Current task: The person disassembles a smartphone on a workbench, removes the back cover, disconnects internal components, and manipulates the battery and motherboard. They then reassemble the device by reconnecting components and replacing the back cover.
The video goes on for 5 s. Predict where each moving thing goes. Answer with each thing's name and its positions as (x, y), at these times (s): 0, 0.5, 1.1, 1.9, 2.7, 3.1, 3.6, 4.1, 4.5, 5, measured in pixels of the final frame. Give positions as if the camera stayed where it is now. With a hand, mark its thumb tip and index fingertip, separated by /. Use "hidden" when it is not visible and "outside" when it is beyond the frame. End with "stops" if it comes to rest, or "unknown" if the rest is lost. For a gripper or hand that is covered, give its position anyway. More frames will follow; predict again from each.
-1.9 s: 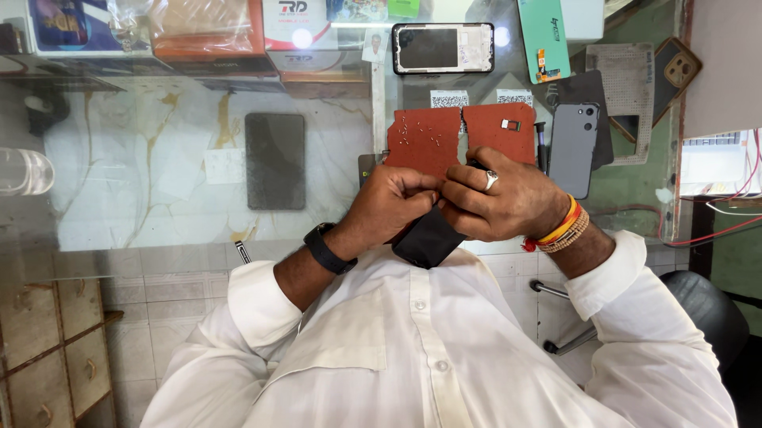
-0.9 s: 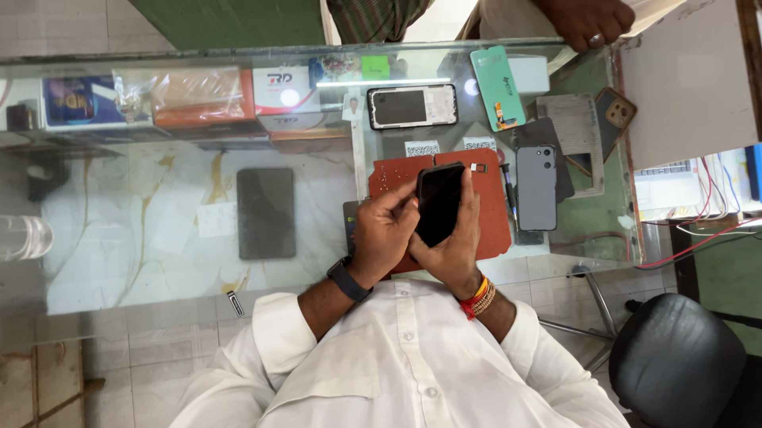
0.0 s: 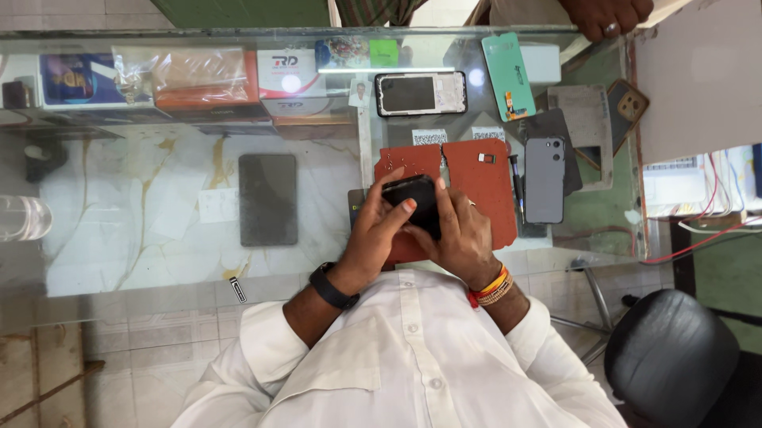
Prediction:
opened smartphone body: (417, 208) (412, 240) (403, 199) (497, 204) (453, 189) stops
black plastic phone midframe: (417, 206) (416, 234) (403, 199) (496, 205) (451, 190) (450, 190) (443, 190) (422, 194) (414, 205) (413, 198)
small black and gray motherboard cover plate: hidden (424, 198) (396, 166) (485, 174) (446, 162) stops
left hand: (408, 201)/(405, 169) (388, 191)/(433, 198) (356, 174)/(428, 178) (357, 195)/(377, 189) (418, 228)/(423, 177) (418, 227)/(420, 173) (421, 190)/(433, 133) (403, 181)/(414, 148) (380, 176)/(397, 155) (388, 188)/(404, 171)
right hand: (410, 225)/(442, 177) (417, 252)/(425, 258) (403, 264)/(447, 192) (483, 247)/(534, 199) (437, 228)/(490, 189) (432, 235)/(489, 193) (435, 240)/(465, 212) (416, 264)/(431, 233) (460, 198)/(462, 179) (460, 180)/(459, 173)

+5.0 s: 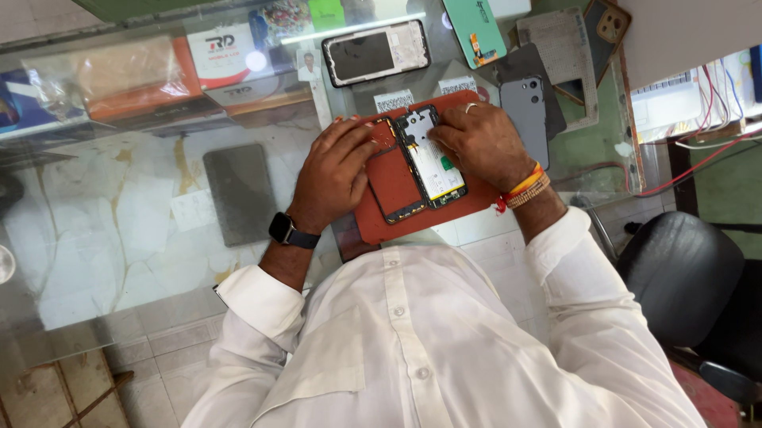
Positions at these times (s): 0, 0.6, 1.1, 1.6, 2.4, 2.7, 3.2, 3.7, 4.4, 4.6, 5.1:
small black and gray motherboard cover plate: (417, 126) (417, 126) (417, 126) (417, 126) (415, 125) (414, 125) (415, 125) (431, 112) (485, 134) (482, 141) (473, 137)
left hand: (360, 164)/(374, 143) (412, 198)/(417, 170) (411, 195)/(416, 168) (411, 195)/(417, 168) (410, 193)/(418, 169) (412, 194)/(418, 168) stops
right hand: (436, 142)/(434, 135) (432, 141)/(434, 133) (432, 142)/(433, 133) (420, 152)/(425, 143) (421, 139)/(430, 135) (422, 141)/(427, 135) (423, 139)/(427, 132) (443, 96)/(448, 97) (504, 118)/(508, 116) (497, 133)/(504, 127) (486, 127)/(490, 123)

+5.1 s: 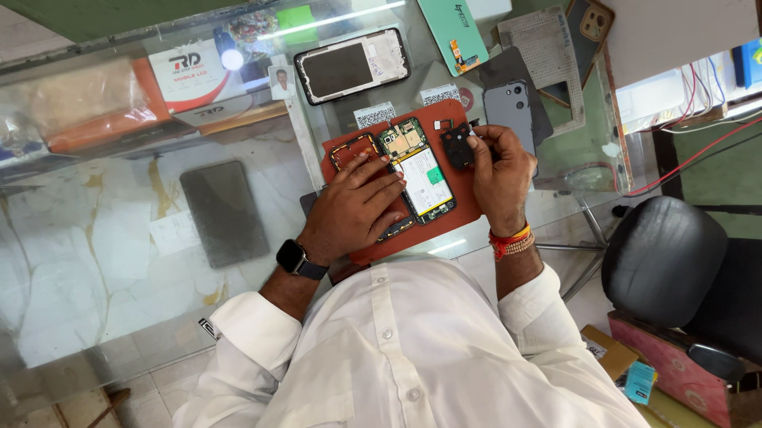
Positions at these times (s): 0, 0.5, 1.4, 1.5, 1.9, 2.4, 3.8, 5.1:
left hand: (401, 214)/(402, 184) (393, 205)/(390, 179) (392, 203)/(388, 184) (392, 203)/(388, 182) (394, 203)/(388, 182) (393, 200)/(387, 176) (395, 201)/(390, 179) (401, 209)/(383, 171)
right hand: (472, 134)/(476, 130) (473, 143)/(470, 136) (433, 137)/(426, 132) (430, 138)/(423, 133) (428, 139)/(422, 135) (429, 141)/(424, 142) (443, 131)/(438, 117) (400, 151)/(394, 136)

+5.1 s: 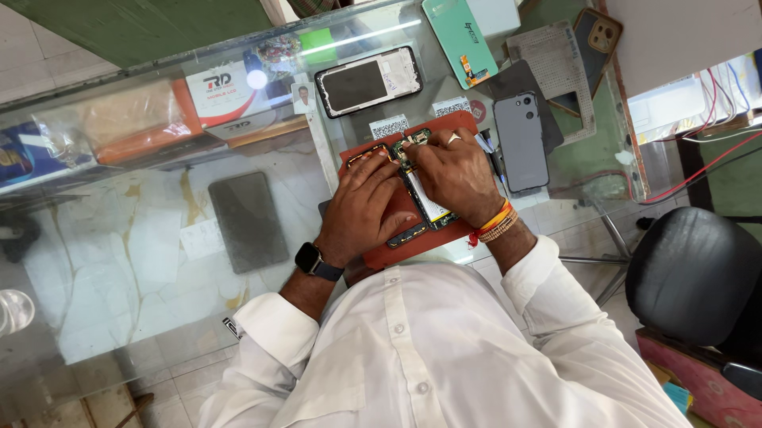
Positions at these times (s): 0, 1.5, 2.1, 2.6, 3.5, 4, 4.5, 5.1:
black plastic phone midframe: (387, 196) (387, 196) (387, 196) (385, 196) (299, 228) (289, 246) (314, 225) (309, 228)
gray phone back cover: (522, 143) (522, 143) (522, 143) (522, 143) (418, 162) (304, 231) stops
left hand: (414, 215)/(398, 179) (385, 181)/(374, 168) (348, 161)/(340, 156) (346, 155)/(342, 152) (239, 200)/(236, 198) (238, 212)/(236, 210) (278, 185)/(271, 186) (275, 214)/(265, 197)
right hand: (414, 161)/(408, 146) (428, 164)/(420, 162) (429, 223)/(461, 181) (503, 172)/(546, 145) (449, 185)/(456, 175) (349, 242)/(350, 225) (378, 233)/(387, 221) (319, 201)/(347, 145)

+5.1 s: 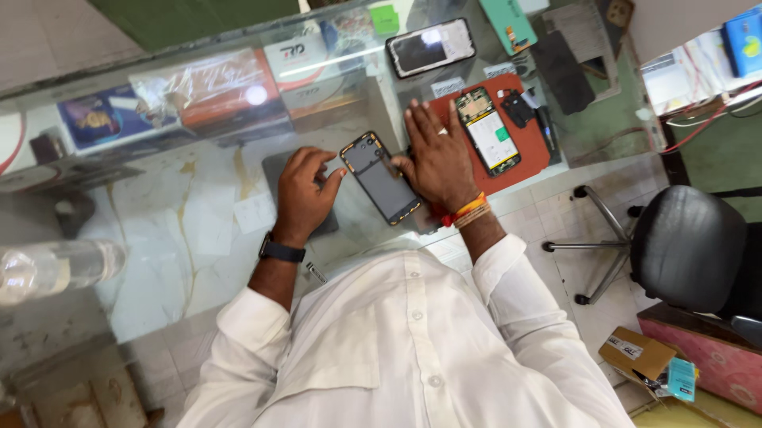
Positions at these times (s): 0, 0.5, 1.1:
right hand: (384, 157)/(408, 106) (434, 147)/(444, 117) (399, 152)/(419, 110)

